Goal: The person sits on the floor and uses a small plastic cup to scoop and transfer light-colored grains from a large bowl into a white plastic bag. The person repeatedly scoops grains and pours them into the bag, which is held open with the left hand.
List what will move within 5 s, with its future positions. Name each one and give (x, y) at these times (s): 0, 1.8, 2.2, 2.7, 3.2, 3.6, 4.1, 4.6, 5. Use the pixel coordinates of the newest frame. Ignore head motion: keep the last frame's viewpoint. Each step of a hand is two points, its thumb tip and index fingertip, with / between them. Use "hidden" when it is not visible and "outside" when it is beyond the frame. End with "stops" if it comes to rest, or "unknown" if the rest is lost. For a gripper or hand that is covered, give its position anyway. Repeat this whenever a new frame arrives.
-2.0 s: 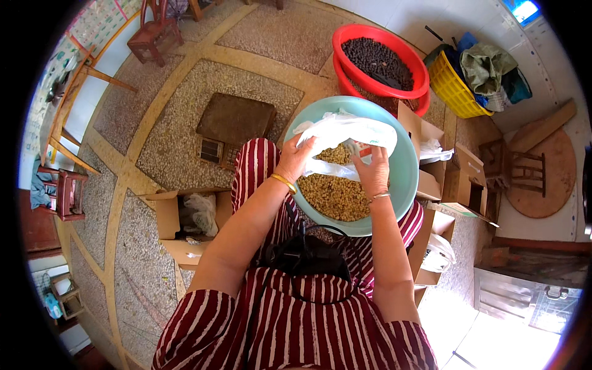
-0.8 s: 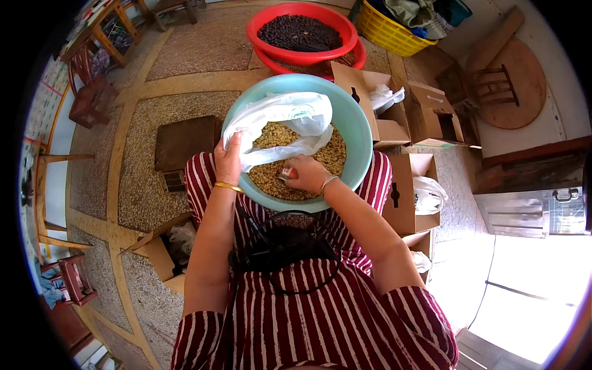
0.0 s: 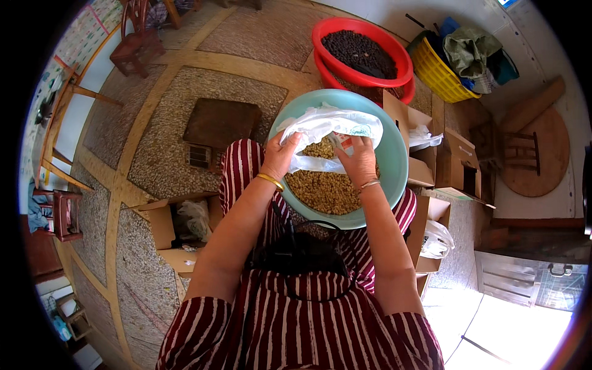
small clear plastic cup with red label: (343, 145) (349, 143) (343, 141) (352, 174) (343, 187) (343, 178) (337, 142) (337, 153) (334, 179)
right hand: (340, 150)/(349, 131) (343, 149)/(351, 136) (338, 148)/(343, 130) (350, 180)/(354, 165) (344, 195)/(343, 179) (351, 178)/(351, 169) (335, 152)/(338, 131) (335, 168)/(343, 146) (334, 187)/(335, 174)

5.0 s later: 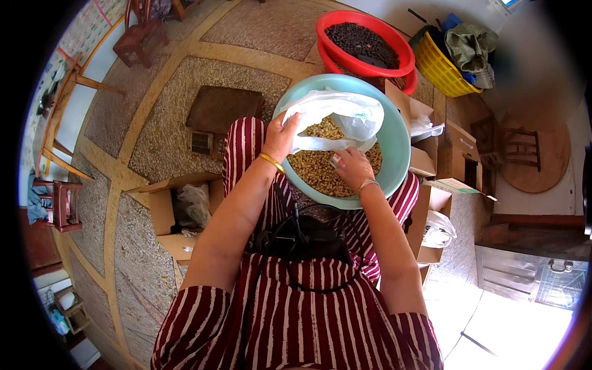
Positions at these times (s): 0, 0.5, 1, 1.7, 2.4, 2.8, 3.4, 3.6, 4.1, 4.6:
small clear plastic cup with red label: (337, 162) (336, 168) (342, 122) (336, 164) (332, 169) (347, 125) (342, 138) (335, 165) (332, 166) (341, 148)
right hand: (337, 170)/(338, 157) (344, 163)/(342, 159) (339, 131)/(344, 114) (337, 165)/(340, 153) (340, 164)/(339, 159) (343, 132)/(351, 124) (340, 148)/(347, 131) (333, 163)/(339, 154) (329, 168)/(332, 158) (353, 146)/(348, 141)

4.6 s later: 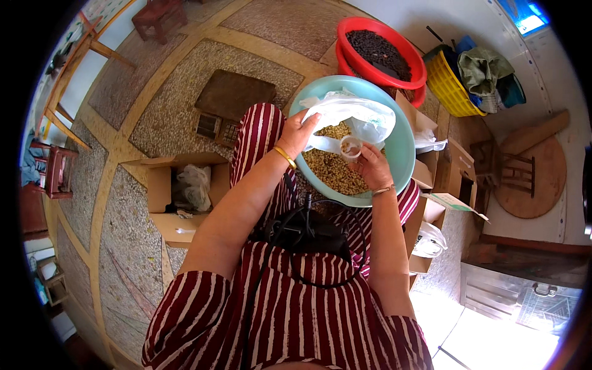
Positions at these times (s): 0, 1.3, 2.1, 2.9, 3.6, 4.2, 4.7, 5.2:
small clear plastic cup with red label: (351, 148) (346, 163) (336, 166) (358, 129) (340, 167) (354, 142) (360, 155) (363, 164)
white plastic bag: (346, 115) (348, 119) (346, 119) (346, 118) (347, 116) (348, 98) (352, 115) (353, 122)
left hand: (319, 115)/(322, 111) (319, 117)/(321, 112) (318, 116)/(321, 111) (318, 117)/(322, 112) (317, 111)/(320, 109) (317, 84)/(320, 86) (321, 116)/(323, 113) (314, 122)/(316, 121)
right hand: (363, 147)/(358, 142) (343, 167)/(347, 157) (345, 167)/(345, 159) (355, 134)/(363, 121) (349, 163)/(355, 144) (362, 141)/(363, 137) (359, 157)/(369, 146) (362, 168)/(368, 160)

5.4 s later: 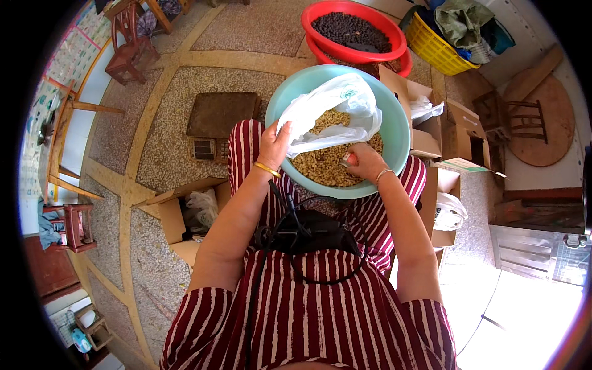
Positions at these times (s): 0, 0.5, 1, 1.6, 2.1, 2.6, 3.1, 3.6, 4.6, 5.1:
small clear plastic cup with red label: (350, 160) (354, 158) (344, 109) (350, 151) (344, 161) (336, 158) (356, 142) (344, 115) (334, 153) (339, 161)
right hand: (349, 164)/(354, 154) (360, 154)/(360, 147) (344, 117)/(346, 101) (350, 150)/(354, 143) (346, 163)/(348, 156) (344, 162)/(345, 148) (367, 142)/(363, 134) (344, 128)/(352, 106) (335, 154)/(338, 148) (345, 161)/(341, 150)

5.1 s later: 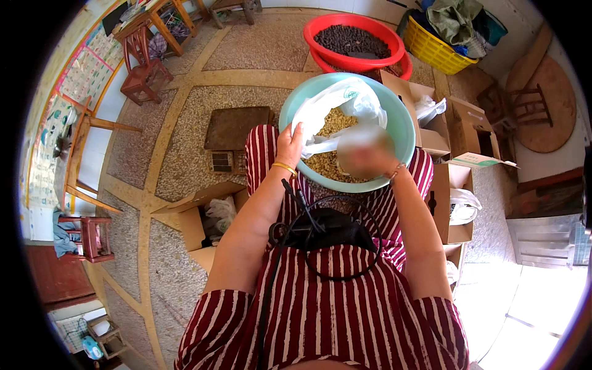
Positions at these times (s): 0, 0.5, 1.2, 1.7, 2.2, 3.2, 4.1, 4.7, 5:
small clear plastic cup with red label: (351, 161) (357, 137) (357, 123) (339, 159) (345, 160) (347, 113) (345, 155) (343, 163) (350, 139)
right hand: (356, 161)/(352, 151) (358, 128)/(361, 113) (355, 136)/(363, 117) (345, 156)/(347, 151) (343, 160)/(344, 152) (349, 123)/(348, 104) (341, 161)/(346, 154) (350, 158)/(349, 153) (361, 136)/(359, 131)

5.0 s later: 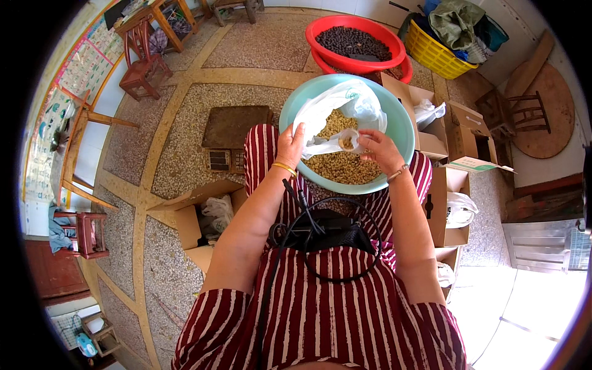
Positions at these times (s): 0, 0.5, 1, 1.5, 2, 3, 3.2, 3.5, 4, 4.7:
small clear plastic cup with red label: (350, 141) (347, 111) (352, 157) (362, 160) (354, 162) (354, 105) (361, 118) (353, 159) (348, 166) (354, 129)
right hand: (361, 138)/(359, 133) (351, 122)/(349, 103) (352, 160)/(354, 146) (364, 165)/(363, 151) (358, 165)/(357, 152) (358, 122)/(360, 99) (360, 129)/(368, 110) (352, 161)/(354, 149) (346, 170)/(348, 162) (358, 130)/(363, 119)

